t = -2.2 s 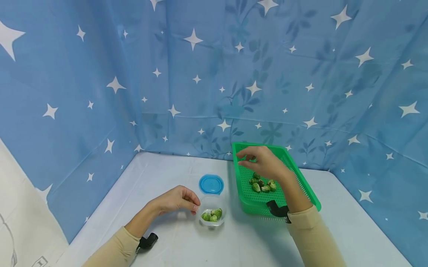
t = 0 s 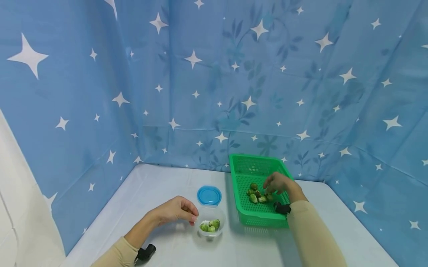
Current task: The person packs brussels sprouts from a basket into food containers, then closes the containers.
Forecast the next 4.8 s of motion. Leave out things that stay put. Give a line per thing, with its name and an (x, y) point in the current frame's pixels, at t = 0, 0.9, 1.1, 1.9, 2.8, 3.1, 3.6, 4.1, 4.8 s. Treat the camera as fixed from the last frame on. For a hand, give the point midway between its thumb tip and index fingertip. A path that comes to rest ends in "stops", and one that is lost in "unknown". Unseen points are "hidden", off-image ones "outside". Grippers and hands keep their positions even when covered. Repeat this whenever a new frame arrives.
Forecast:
pale green brussels sprout: (270, 197) (270, 197) (270, 196) (252, 165) (231, 167) (227, 170) (219, 178) (212, 191) (210, 206)
right hand: (269, 191) (271, 197) (270, 194) (253, 168) (233, 171) (229, 173) (221, 184) (213, 195) (212, 209)

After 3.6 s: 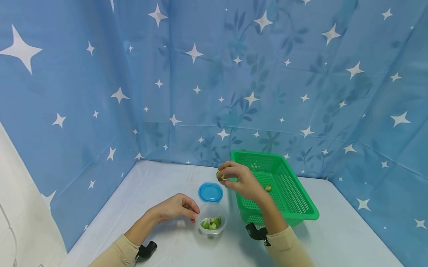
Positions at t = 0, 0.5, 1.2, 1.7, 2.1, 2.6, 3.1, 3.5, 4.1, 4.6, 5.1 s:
pale green brussels sprout: (220, 176) (213, 189) (211, 204) (210, 207) (209, 211) (210, 215) stops
right hand: (223, 182) (215, 193) (213, 207) (210, 211) (209, 213) (211, 214) stops

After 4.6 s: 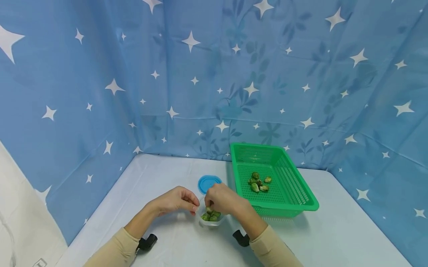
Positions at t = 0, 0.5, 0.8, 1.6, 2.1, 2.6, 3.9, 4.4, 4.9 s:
right hand: (213, 207) (213, 207) (213, 208) (210, 203) (220, 171) (237, 151) (259, 154) (258, 165) (260, 173)

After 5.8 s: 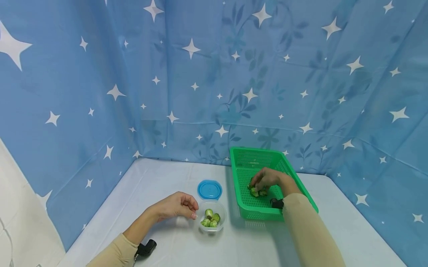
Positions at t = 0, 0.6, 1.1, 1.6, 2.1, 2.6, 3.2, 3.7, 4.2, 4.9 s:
green brussels sprout: (254, 191) (256, 194) (256, 195) (255, 192) (245, 171) (230, 168) (217, 174) (214, 182) (213, 193) (207, 202)
right hand: (257, 189) (259, 192) (259, 193) (257, 192) (247, 172) (234, 168) (222, 176) (219, 185) (217, 197) (212, 205)

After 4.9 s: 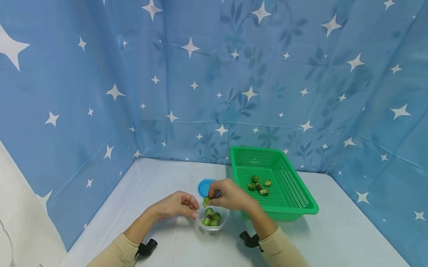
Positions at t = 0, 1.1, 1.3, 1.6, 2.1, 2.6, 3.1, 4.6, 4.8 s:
green brussels sprout: (207, 201) (203, 215) stops
right hand: (212, 204) (206, 215) stops

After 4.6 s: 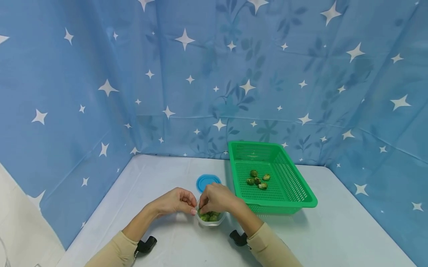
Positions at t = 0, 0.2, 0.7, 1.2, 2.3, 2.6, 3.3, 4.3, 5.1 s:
right hand: (203, 213) (203, 212) (212, 185) (234, 154) (252, 157) (253, 161) (253, 171) (256, 175) (255, 172)

